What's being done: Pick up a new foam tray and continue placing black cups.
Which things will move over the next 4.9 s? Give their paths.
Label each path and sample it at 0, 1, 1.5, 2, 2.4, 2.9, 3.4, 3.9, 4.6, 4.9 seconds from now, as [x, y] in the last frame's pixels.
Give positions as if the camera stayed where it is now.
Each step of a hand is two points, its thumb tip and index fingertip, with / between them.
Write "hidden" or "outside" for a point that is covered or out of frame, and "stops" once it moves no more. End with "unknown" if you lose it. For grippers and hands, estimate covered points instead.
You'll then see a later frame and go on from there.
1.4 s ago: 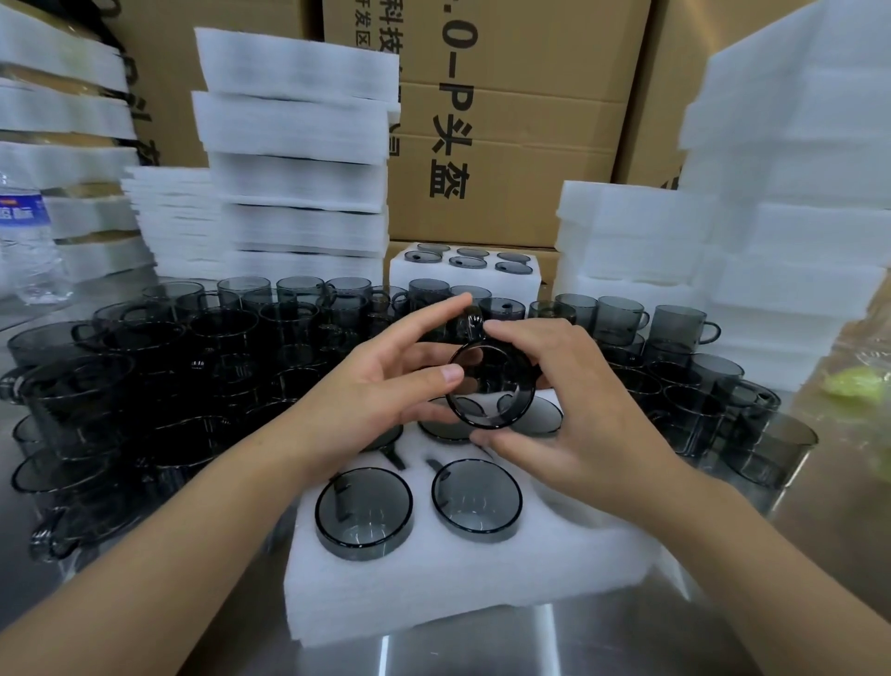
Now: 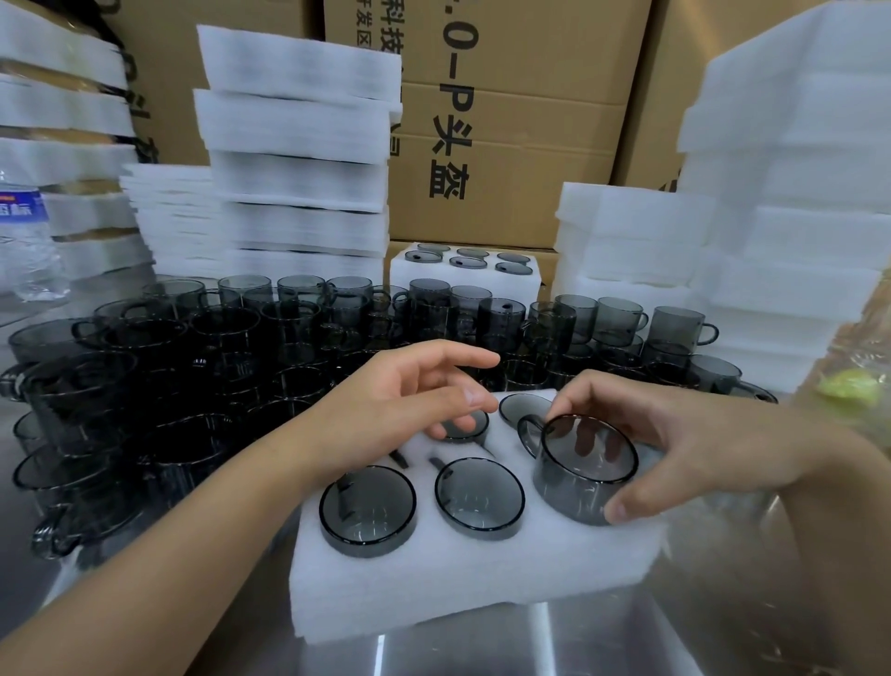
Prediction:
smoky black glass cup: [585, 468] [582, 475] [582, 479] [581, 479] [585, 478] [585, 488] [581, 493] [578, 499] [576, 512] [576, 515]
left hand: [482, 394]/[502, 360] [485, 402]/[508, 371] [502, 445]/[524, 406] [525, 469]/[534, 413] [602, 473]/[546, 394] [567, 469]/[547, 379] [559, 460]/[555, 404] [557, 475]/[560, 419] [561, 493]/[514, 341] [564, 502]/[526, 344]
right hand: [604, 521]/[546, 430] [616, 544]/[549, 444] [614, 548]/[541, 443] [612, 548]/[537, 445] [589, 366]/[571, 402] [534, 412]/[576, 435] [534, 401]/[569, 440] [524, 402]/[548, 435] [513, 395]/[522, 404] [508, 398]/[517, 409]

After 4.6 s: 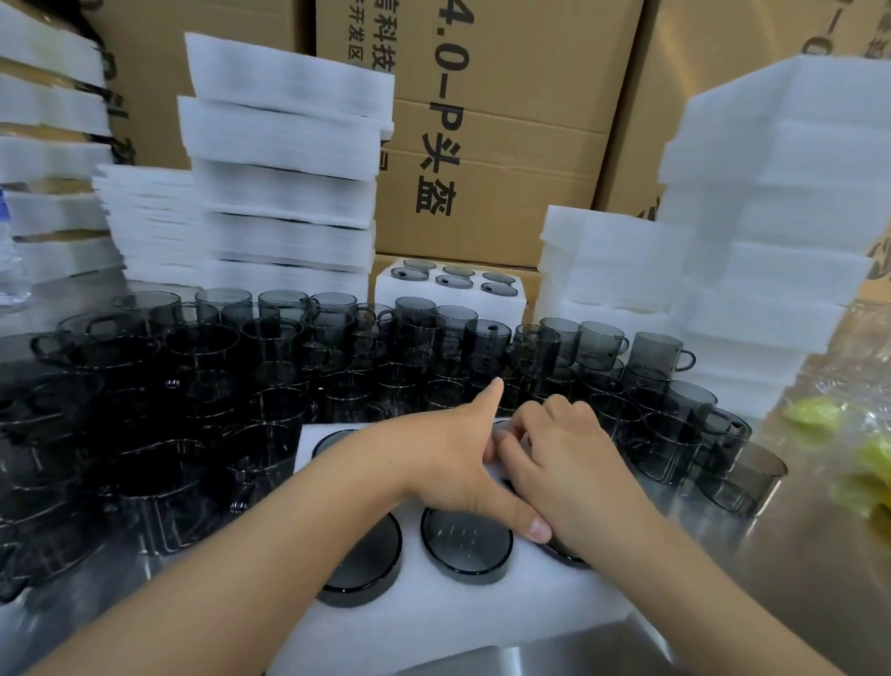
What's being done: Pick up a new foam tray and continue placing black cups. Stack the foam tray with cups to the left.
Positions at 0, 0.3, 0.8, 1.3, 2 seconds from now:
smoky black glass cup: [561, 545] [562, 549] [556, 516] [639, 475] [540, 216]
white foam tray with cups: [457, 565] [457, 565] [457, 565] [527, 542] [481, 215]
left hand: [548, 528]/[501, 367] [550, 537]/[513, 371] [451, 560]/[349, 380] outside/[413, 467] [410, 246]/[419, 195]
right hand: [500, 423]/[508, 431] [495, 426]/[503, 436] [554, 474]/[567, 451] [665, 490]/[631, 456] [512, 261]/[540, 231]

